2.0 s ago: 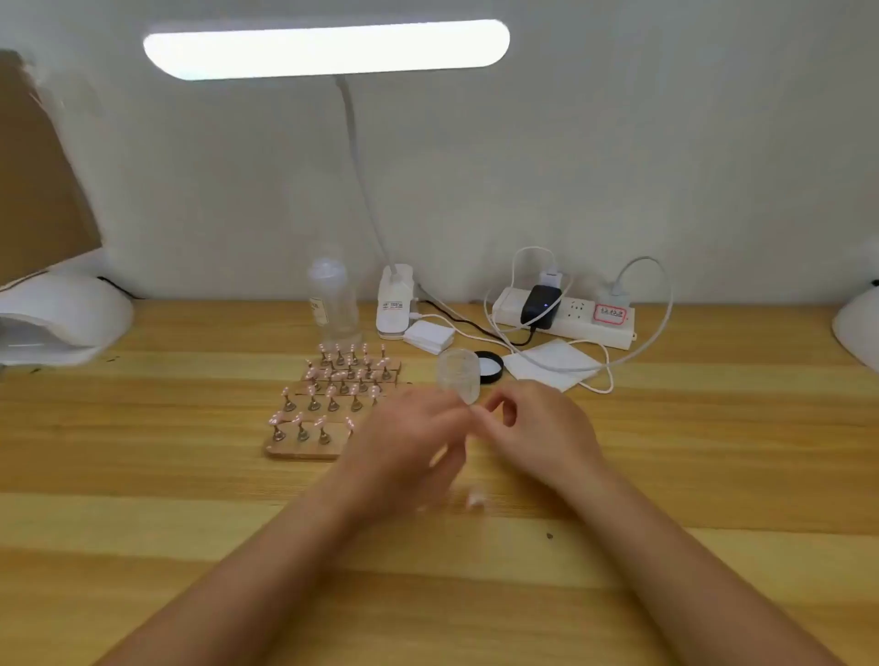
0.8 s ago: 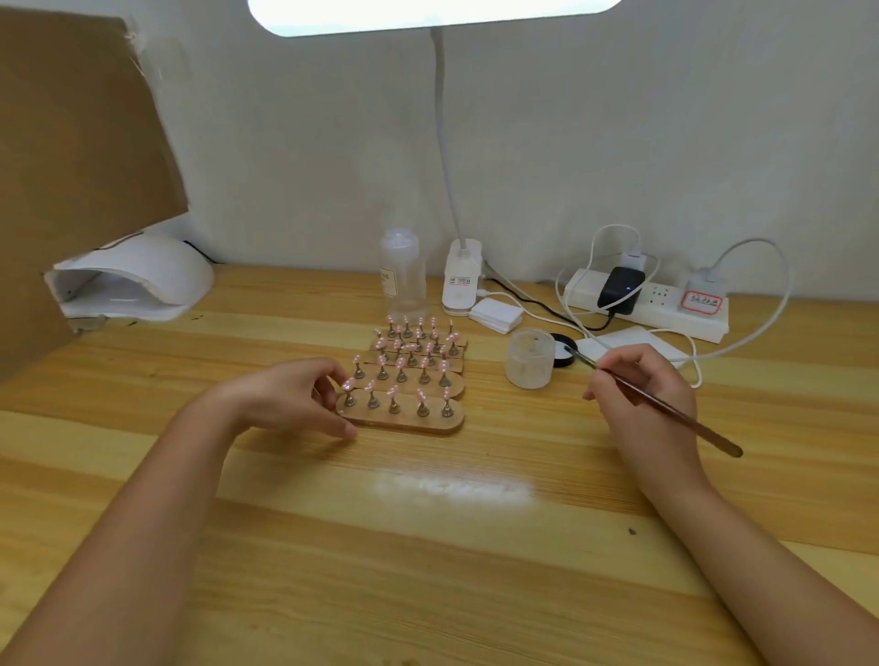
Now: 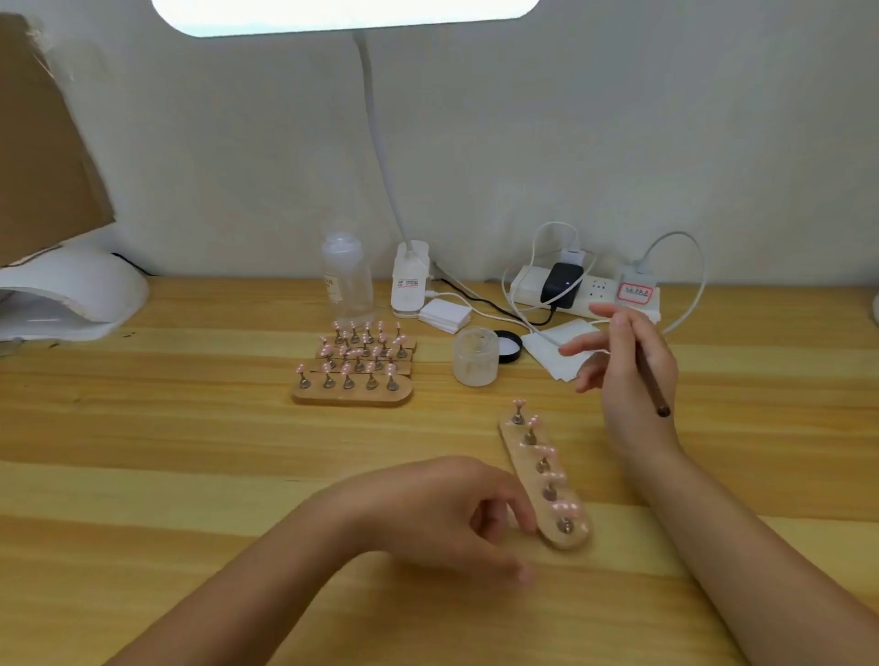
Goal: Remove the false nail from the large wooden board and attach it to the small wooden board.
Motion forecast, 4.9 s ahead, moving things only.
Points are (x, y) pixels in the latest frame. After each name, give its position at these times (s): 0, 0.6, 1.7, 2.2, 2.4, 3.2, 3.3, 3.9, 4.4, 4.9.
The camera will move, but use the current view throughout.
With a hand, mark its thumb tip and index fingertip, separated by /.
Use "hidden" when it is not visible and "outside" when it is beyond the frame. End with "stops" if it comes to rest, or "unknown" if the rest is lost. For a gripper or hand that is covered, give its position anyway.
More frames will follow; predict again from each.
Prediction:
brown-handled nail brush: (646, 371) (680, 345) (575, 369) (606, 364) (633, 350) (615, 312) (620, 311) (606, 312) stops
oval wooden nail board: (544, 481) (583, 485) (549, 447) (589, 435) (592, 433) (573, 419) stops
small frosted jar: (475, 356) (475, 356) (535, 376) (563, 374) stops
pink false nail on metal stand: (564, 518) (531, 428) (493, 429) (530, 416) (533, 413) (521, 404) stops
left hand: (538, 575)/(542, 536) (541, 474)/(554, 392) (528, 473)/(517, 425) (560, 445)/(544, 405) (562, 442)/(548, 402) (530, 451)/(519, 365) (485, 380)/(488, 330) (389, 152)/(379, 138) (377, 151)/(392, 151) (389, 149)/(401, 155)
right hand: (618, 310)/(587, 306) (616, 303)/(611, 296) (516, 383)/(520, 318) (540, 382)/(556, 313) (575, 334)/(573, 301) (575, 280)/(596, 325) (583, 272)/(599, 323) (574, 273)/(583, 328) (569, 278)/(584, 331) (570, 279)/(584, 332)

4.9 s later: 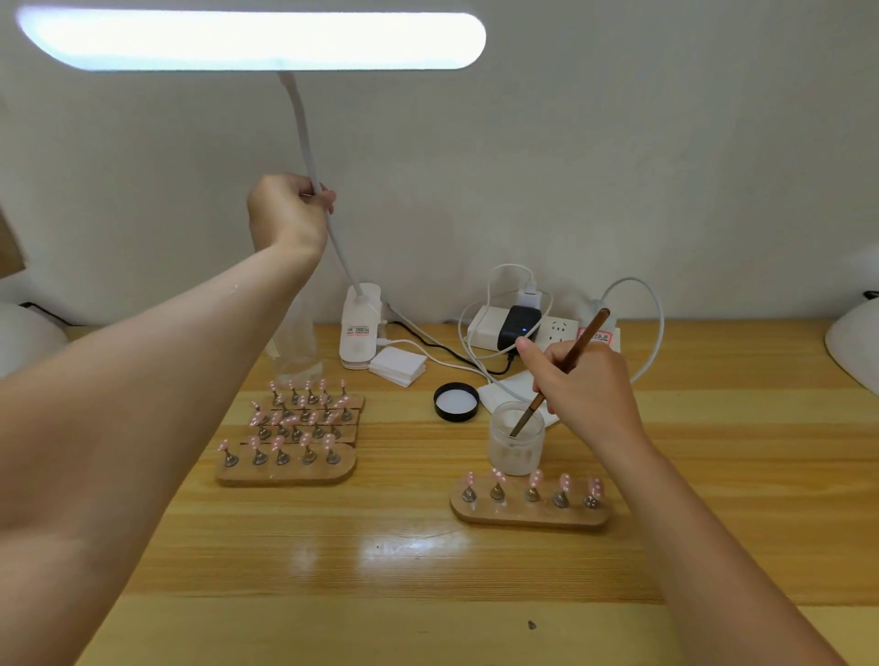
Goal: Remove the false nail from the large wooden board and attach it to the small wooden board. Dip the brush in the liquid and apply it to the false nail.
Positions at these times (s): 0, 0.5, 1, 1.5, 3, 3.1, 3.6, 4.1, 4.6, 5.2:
brown-handled nail brush: (559, 372) (554, 373) (554, 374) (596, 363) (663, 442) (650, 476) (647, 566) (628, 566) (630, 566) (625, 560)
pink false nail on metal stand: (468, 488) (468, 488) (468, 488) (468, 488) (456, 491) (460, 489) (480, 517) stops
left hand: (322, 194)/(333, 202) (328, 217)/(309, 217) (521, 564)/(513, 436) (476, 512)/(474, 427) (457, 486)/(461, 491) (460, 486)/(466, 491) (474, 517)/(492, 509) (480, 525)/(499, 512) stops
right hand: (520, 335)/(538, 391) (512, 337)/(533, 393) (511, 339)/(537, 397) (575, 310)/(569, 364) (613, 386)/(577, 413) (594, 430)/(559, 452) (542, 496)/(532, 529) (538, 490)/(518, 525) (540, 491)/(520, 535) (543, 487)/(518, 535)

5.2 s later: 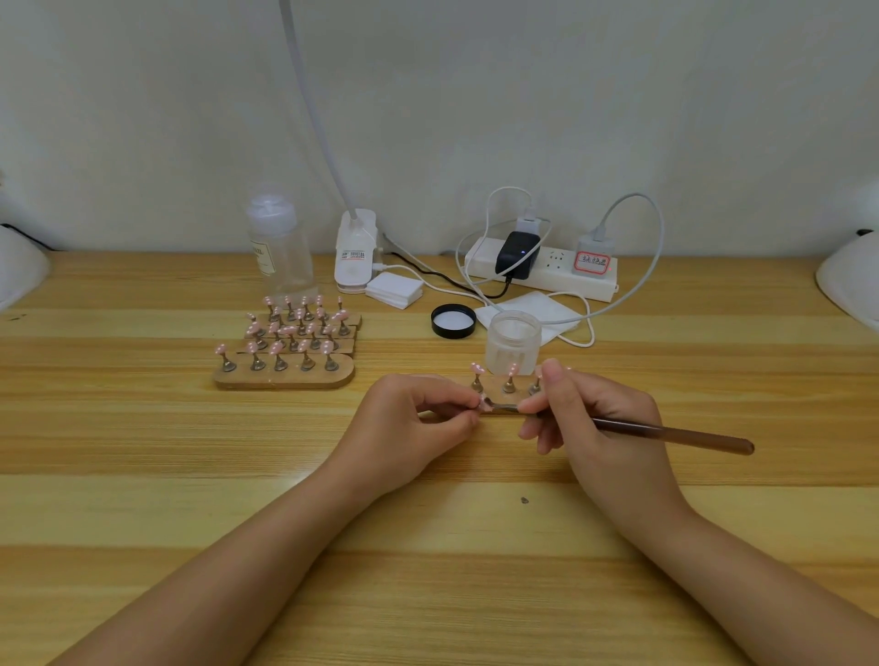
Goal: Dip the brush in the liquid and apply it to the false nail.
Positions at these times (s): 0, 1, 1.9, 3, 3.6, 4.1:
brown-handled nail brush: (618, 426) (635, 422) (629, 418) (636, 415) (633, 430) (641, 427)
right hand: (542, 365)/(516, 412) (566, 358)/(531, 415) (565, 351)/(528, 400) (573, 351)/(529, 415) (567, 358)/(528, 405) (567, 356)/(531, 414)

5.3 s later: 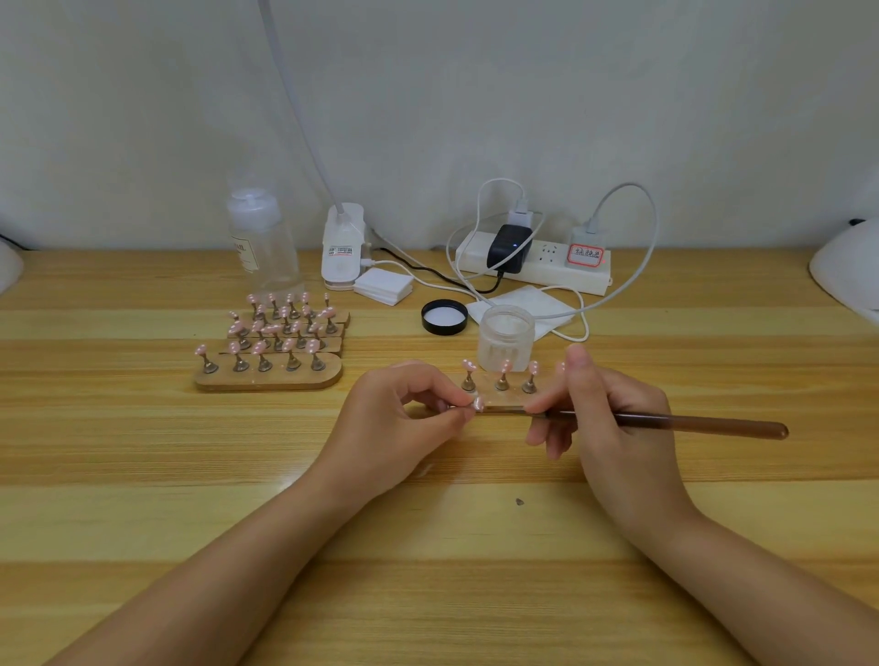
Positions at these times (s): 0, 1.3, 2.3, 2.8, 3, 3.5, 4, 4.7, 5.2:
brown-handled nail brush: (635, 419) (619, 418) (632, 430) (619, 445) (635, 435) (626, 438) (621, 428) (619, 432) (623, 426)
right hand: (560, 345)/(521, 405) (537, 359)/(514, 400) (533, 371)/(520, 421) (520, 383)/(506, 435) (550, 369)/(523, 424) (543, 370)/(512, 428) (547, 358)/(508, 407) (545, 365)/(509, 415) (542, 356)/(515, 408)

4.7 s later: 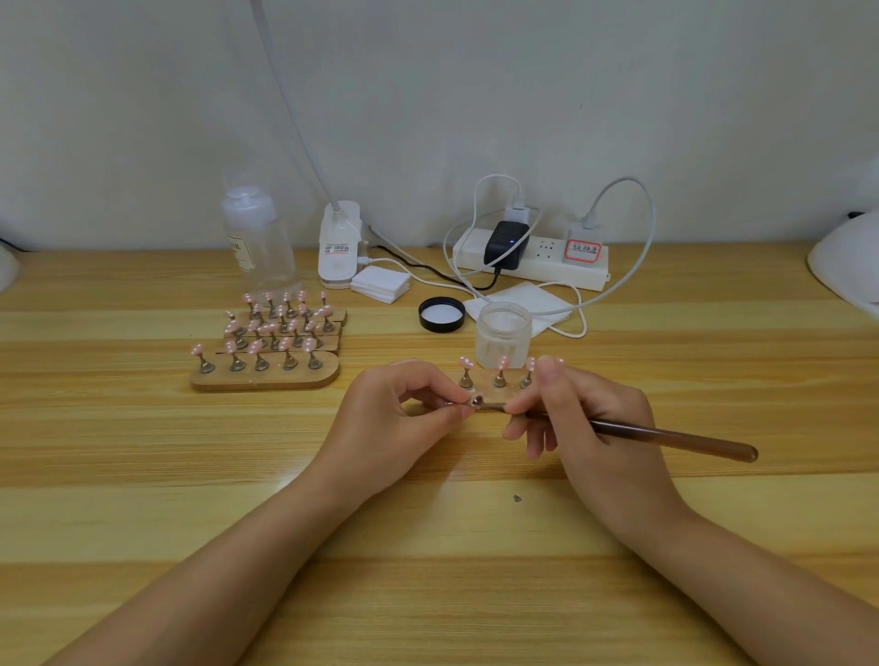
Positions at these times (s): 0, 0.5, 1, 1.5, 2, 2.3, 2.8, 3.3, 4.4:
brown-handled nail brush: (615, 428) (620, 422) (630, 420) (626, 417) (616, 418) (631, 417) (621, 417) (617, 417) (621, 424)
left hand: (471, 410)/(474, 403) (475, 408)/(475, 403) (475, 402)/(495, 390) (470, 402)/(486, 387) stops
right hand: (541, 361)/(506, 412) (538, 352)/(511, 405) (565, 348)/(518, 396) (564, 351)/(514, 412) (549, 351)/(508, 396) (572, 348)/(521, 409) (556, 350)/(509, 401) (536, 350)/(507, 396) (552, 357)/(509, 410)

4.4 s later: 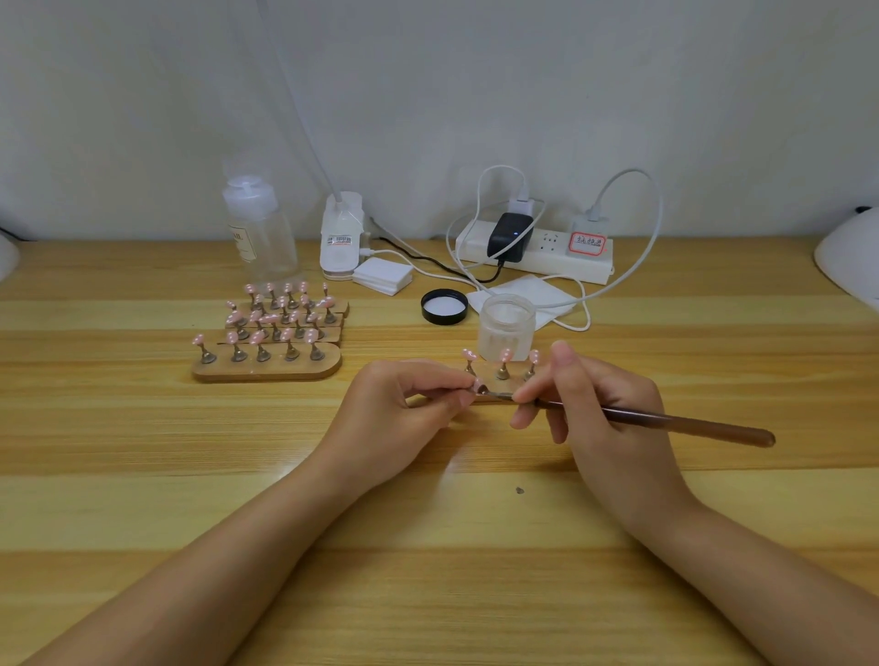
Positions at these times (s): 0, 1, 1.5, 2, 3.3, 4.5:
brown-handled nail brush: (626, 416) (644, 412) (629, 410) (638, 413) (637, 418) (625, 416)
right hand: (557, 349)/(512, 402) (577, 338)/(522, 397) (566, 343)/(515, 400) (573, 336)/(524, 391) (566, 345)/(520, 403) (556, 349)/(510, 406)

